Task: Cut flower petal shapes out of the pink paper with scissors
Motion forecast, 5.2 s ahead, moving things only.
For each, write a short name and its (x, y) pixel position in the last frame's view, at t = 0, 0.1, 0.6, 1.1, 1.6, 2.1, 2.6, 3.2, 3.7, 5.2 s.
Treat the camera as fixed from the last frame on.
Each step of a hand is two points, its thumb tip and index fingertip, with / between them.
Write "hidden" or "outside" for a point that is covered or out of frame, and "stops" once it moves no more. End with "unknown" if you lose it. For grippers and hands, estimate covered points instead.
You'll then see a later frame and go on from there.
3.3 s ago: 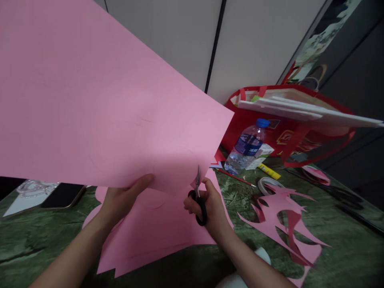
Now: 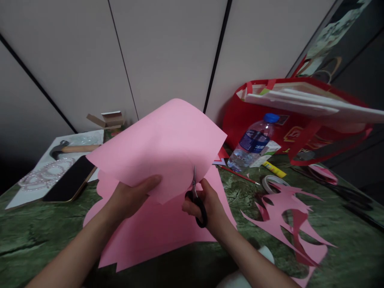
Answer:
right hand: (179, 204)/(189, 185) (180, 202)/(189, 184) (178, 206)/(189, 184) (176, 206)/(187, 186) (175, 208)/(185, 190) (175, 206)/(184, 186) (175, 208)/(186, 189) (175, 208)/(184, 189) (176, 209)/(183, 188) (175, 212)/(180, 200)

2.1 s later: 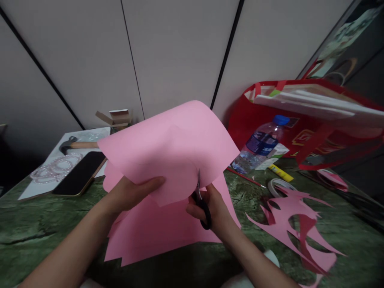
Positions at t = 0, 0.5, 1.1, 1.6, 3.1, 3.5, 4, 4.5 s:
left hand: (166, 177)/(160, 170) (162, 178)/(159, 169) (161, 176)/(159, 168) (159, 172)/(158, 163) (159, 167)/(159, 161) (159, 168)/(161, 163) (154, 164)/(155, 154) (158, 168)/(159, 156)
right hand: (182, 204)/(190, 185) (181, 206)/(191, 188) (181, 206)/(190, 188) (182, 207)/(189, 187) (180, 210)/(185, 199) (183, 205)/(181, 197) (182, 214)/(180, 181) (182, 216)/(182, 183)

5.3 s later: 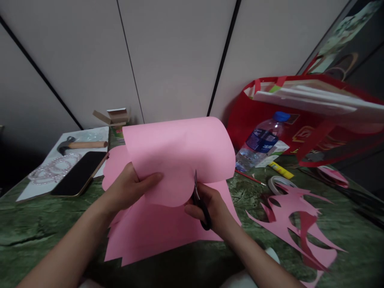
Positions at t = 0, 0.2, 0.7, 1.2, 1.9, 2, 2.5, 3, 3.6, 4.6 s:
black-handled scissors: (198, 199) (198, 199) (197, 199) (197, 201) (195, 203) (195, 203) (195, 204) stops
large pink paper sheet: (181, 154) (181, 155) (182, 156) (181, 159) (180, 159) (180, 159) (182, 160) (185, 161) stops
left hand: (163, 173)/(164, 167) (163, 174)/(164, 167) (160, 174)/(163, 165) (159, 174)/(162, 164) (158, 174)/(160, 162) (158, 173)/(160, 161) (158, 170)/(159, 159) (163, 176)/(163, 170) (163, 175)/(163, 168) (160, 173)/(161, 164)
right hand: (182, 209)/(193, 203) (182, 208)/(193, 204) (181, 210)/(192, 205) (181, 212)/(191, 208) (179, 215)/(188, 209) (179, 215)/(188, 210) (177, 217)/(187, 213) (179, 217)/(187, 208) (180, 218)/(190, 210) (178, 218)/(186, 212)

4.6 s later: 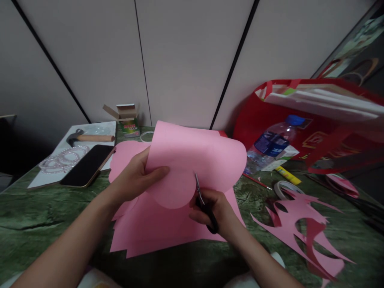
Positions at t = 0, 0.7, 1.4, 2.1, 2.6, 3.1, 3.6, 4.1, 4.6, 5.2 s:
black-handled scissors: (201, 203) (200, 203) (210, 196) (208, 199) stops
large pink paper sheet: (195, 160) (195, 160) (198, 162) (197, 167) (198, 167) stops
left hand: (170, 168)/(170, 160) (169, 167)/(170, 157) (187, 180)/(189, 167) (192, 181)/(187, 171) (192, 181)/(189, 172) (192, 181)/(189, 172) (191, 181)/(188, 170) (190, 182)/(188, 169) stops
right hand: (186, 214)/(193, 210) (184, 216)/(193, 212) (192, 198)/(200, 201) (189, 206)/(199, 202) (191, 205)/(200, 204) (192, 204)/(203, 204) (192, 204)/(201, 203) (190, 204)/(198, 204) (189, 210)/(198, 204) (190, 206)/(202, 205)

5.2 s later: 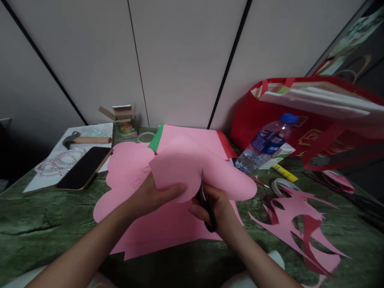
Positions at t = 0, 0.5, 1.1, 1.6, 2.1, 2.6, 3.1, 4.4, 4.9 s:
large pink paper sheet: (196, 168) (196, 168) (197, 168) (198, 169) (199, 169) (199, 169) (200, 169) (204, 166) (196, 166)
left hand: (187, 185)/(186, 172) (186, 185)/(185, 171) (184, 184)/(184, 174) (184, 188)/(184, 178) (184, 189)/(184, 174) (183, 189)/(183, 173) (181, 190)/(182, 174) (179, 186)/(182, 175) (178, 183)/(180, 181)

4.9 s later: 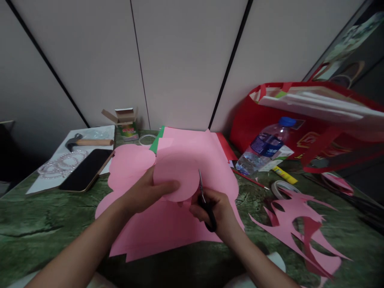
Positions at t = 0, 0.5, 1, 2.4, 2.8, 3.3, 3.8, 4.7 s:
large pink paper sheet: (198, 168) (200, 170) (212, 167) (211, 167) (212, 166) (212, 167) (212, 168) (216, 170)
left hand: (181, 184)/(182, 182) (185, 185)/(186, 177) (184, 186)/(184, 176) (184, 186)/(183, 174) (184, 185)/(183, 172) (183, 183)/(182, 173) (182, 185)/(182, 180) (183, 188)/(184, 179)
right hand: (186, 206)/(195, 208) (188, 207)/(195, 201) (188, 208)/(194, 200) (190, 205)/(200, 204) (190, 204)/(202, 206) (188, 206)/(199, 206) stops

